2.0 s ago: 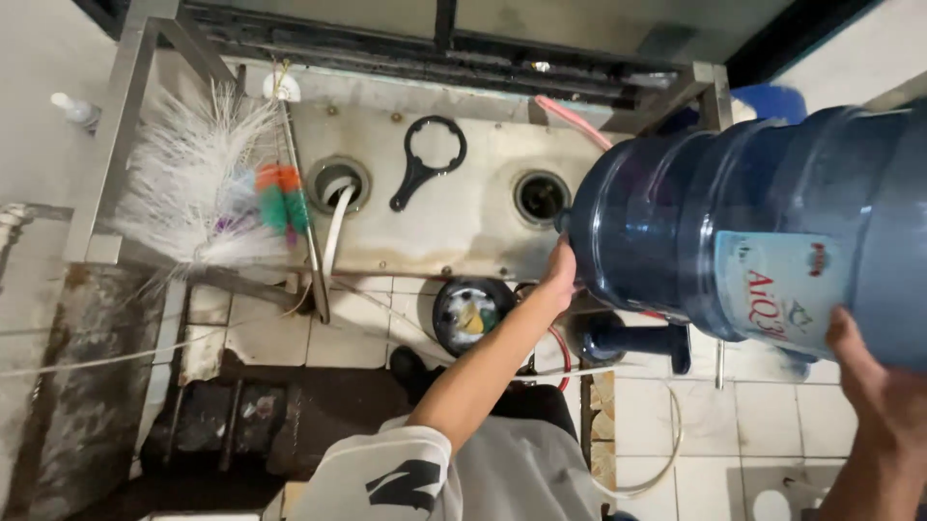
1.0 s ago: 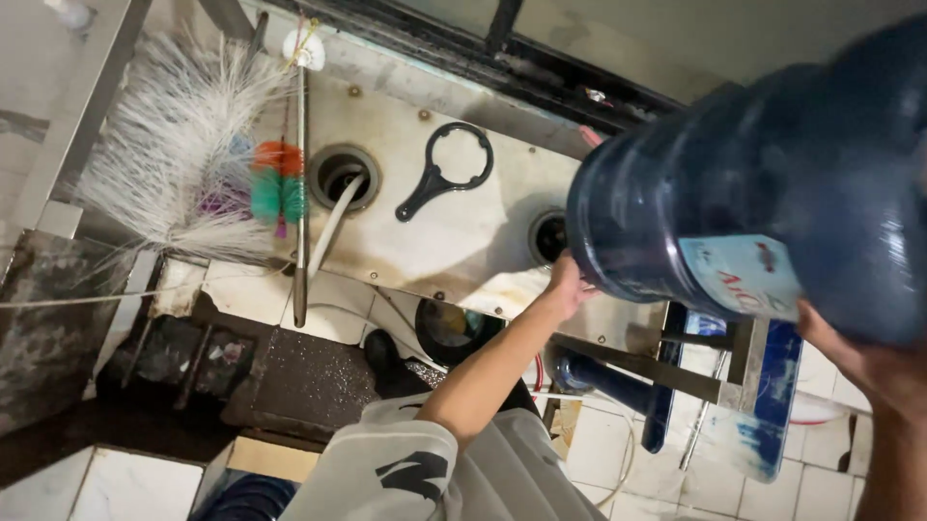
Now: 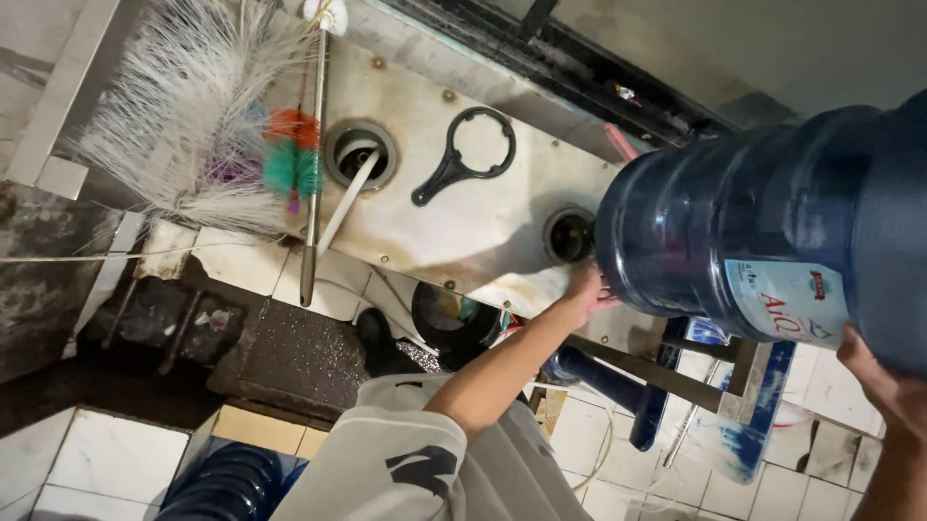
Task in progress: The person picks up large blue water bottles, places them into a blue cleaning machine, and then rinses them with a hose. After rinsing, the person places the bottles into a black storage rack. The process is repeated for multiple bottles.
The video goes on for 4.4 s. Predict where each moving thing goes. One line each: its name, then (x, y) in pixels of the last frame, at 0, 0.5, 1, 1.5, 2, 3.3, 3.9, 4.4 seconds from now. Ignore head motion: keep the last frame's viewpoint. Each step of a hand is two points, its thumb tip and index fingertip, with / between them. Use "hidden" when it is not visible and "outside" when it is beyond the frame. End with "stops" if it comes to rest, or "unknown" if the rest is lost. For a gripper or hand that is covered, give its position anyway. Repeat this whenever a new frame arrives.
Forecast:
large blue water bottle: (768, 232) (768, 217) (700, 191) (665, 215) (630, 205) stops
white hose: (340, 211) (340, 211) (340, 211) (340, 211) (340, 211) (368, 176) (422, 194) (681, 413)
left hand: (598, 255)/(619, 266) (589, 255)/(609, 263) (523, 248)/(535, 253) (288, 284)/(305, 274) (55, 178)/(68, 179) (74, 159)/(33, 126) (163, 197)/(132, 170) (645, 252)/(642, 269)
right hand: (825, 340)/(860, 310) (810, 325)/(864, 281) (682, 305)/(734, 261) (647, 337)/(691, 292) (254, 266)/(239, 230) (361, 186)/(382, 174) (418, 197)/(425, 193) (677, 429)/(689, 398)

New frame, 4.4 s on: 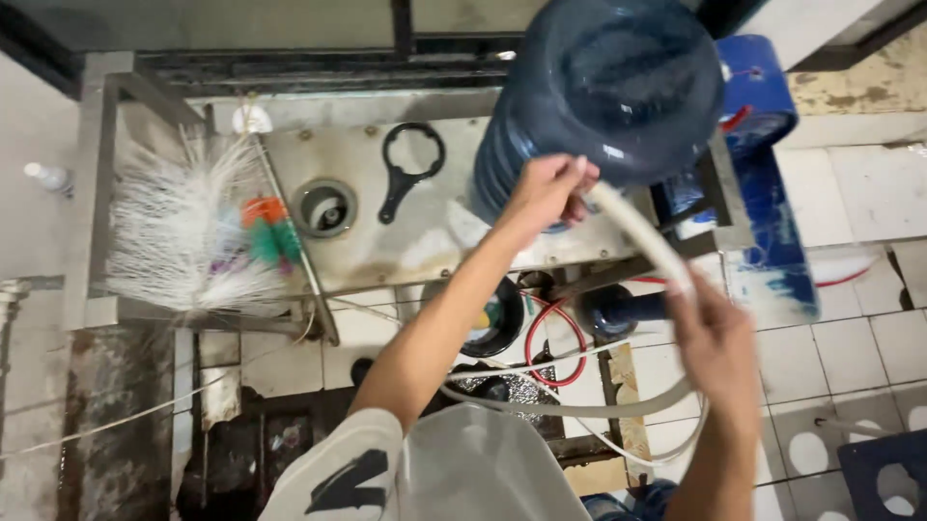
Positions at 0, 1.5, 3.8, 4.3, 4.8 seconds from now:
large blue water bottle: (597, 113) (597, 113) (597, 113) (597, 113) (551, 138)
white hose: (669, 268) (828, 157) (773, 212) (797, 190) (726, 250)
left hand: (586, 163)/(595, 180) (690, 131)/(705, 59) unknown
right hand: (673, 283)/(677, 257) (810, 114)/(815, 112) (759, 201)/(754, 190) (782, 172)/(776, 157) (695, 92)/(697, 80)

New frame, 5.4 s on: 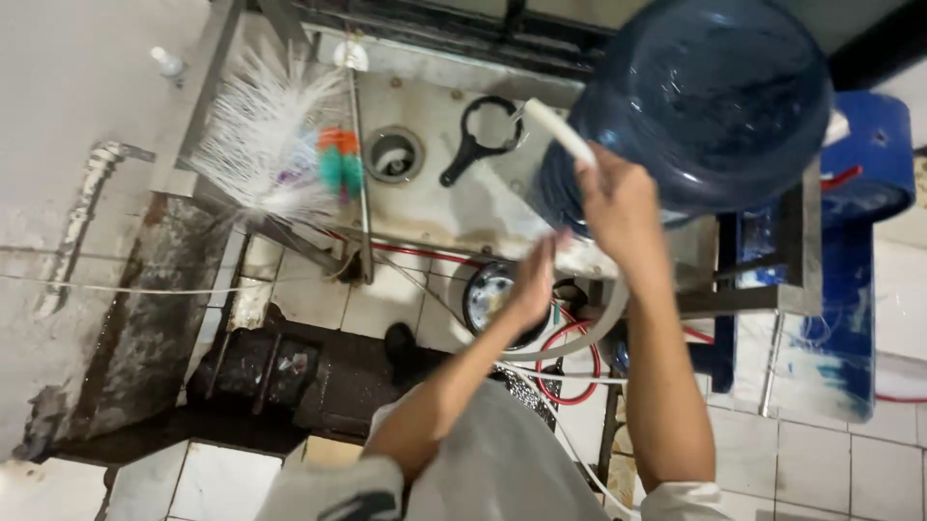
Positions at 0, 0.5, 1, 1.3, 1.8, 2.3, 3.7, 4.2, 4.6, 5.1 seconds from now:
large blue water bottle: (688, 116) (688, 116) (688, 116) (688, 116) (688, 116) (688, 116) (688, 116) (686, 104) (704, 96) (707, 91)
white hose: (601, 181) (422, 207) (391, 202) (404, 220) (394, 209) (384, 190) (412, 199) stops
red valve handle: (840, 178) (840, 178) (840, 178) (840, 178) (840, 178) (840, 178) (822, 187) (892, 187) stops
left hand: (548, 237)/(566, 235) (417, 222)/(434, 245) (411, 236)/(429, 247) (400, 206)/(412, 215) (392, 221)/(382, 211) (423, 203)/(391, 182) (719, 114)/(728, 43) (673, 96)/(642, 43) (695, 124)/(646, 75) (647, 62)/(633, 2)
right hand: (582, 159)/(588, 141) (405, 186)/(424, 168) (382, 200)/(396, 194) (409, 204)/(434, 194) (534, 322)/(548, 311) (626, 373)/(628, 364) (818, 184)/(820, 173) (788, 87)/(822, 47) (793, 95)/(827, 53) (768, 157)/(800, 124)

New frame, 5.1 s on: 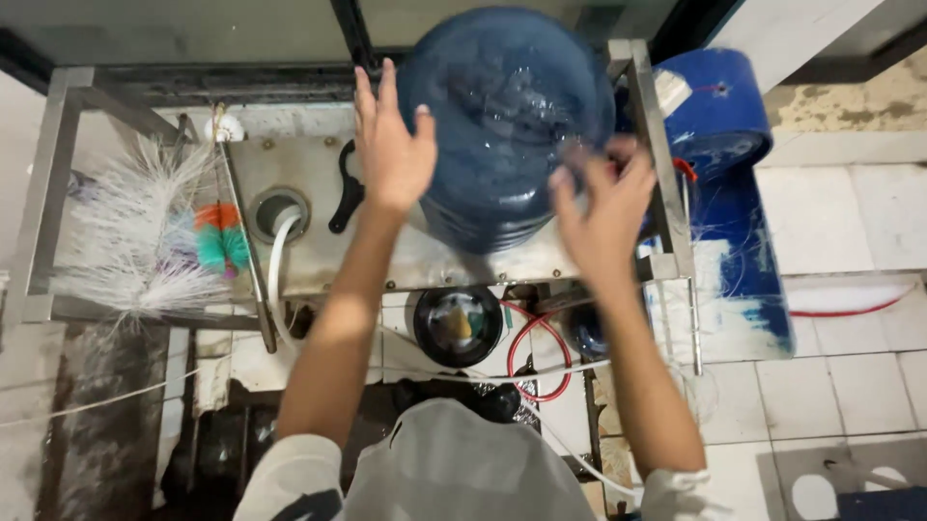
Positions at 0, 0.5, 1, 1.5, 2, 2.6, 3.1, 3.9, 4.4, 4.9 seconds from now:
large blue water bottle: (500, 123) (499, 149) (500, 156) (496, 154) (495, 146) (502, 147) (502, 147) (485, 141) (575, 84) (627, 437)
red valve handle: (684, 168) (684, 168) (684, 168) (684, 168) (684, 168) (684, 189) (663, 190) (694, 173) stops
left hand: (431, 112)/(397, 61) (436, 167)/(423, 109) (453, 201)/(433, 142) (472, 187)/(452, 129) (500, 203)/(471, 151) (528, 195)/(475, 128) (522, 187)/(467, 118) (399, 138)/(376, 109) (446, 82)/outside (521, 411)/(538, 288)
right hand: (558, 178)/(574, 143) (545, 213)/(580, 169) (540, 189)/(560, 141) (535, 160)/(555, 111) (543, 162)/(555, 117) (685, 189)/(694, 165) (667, 191)/(666, 172) (570, 160)/(557, 150) (715, 113)/(670, 81) (700, 480)/(684, 436)

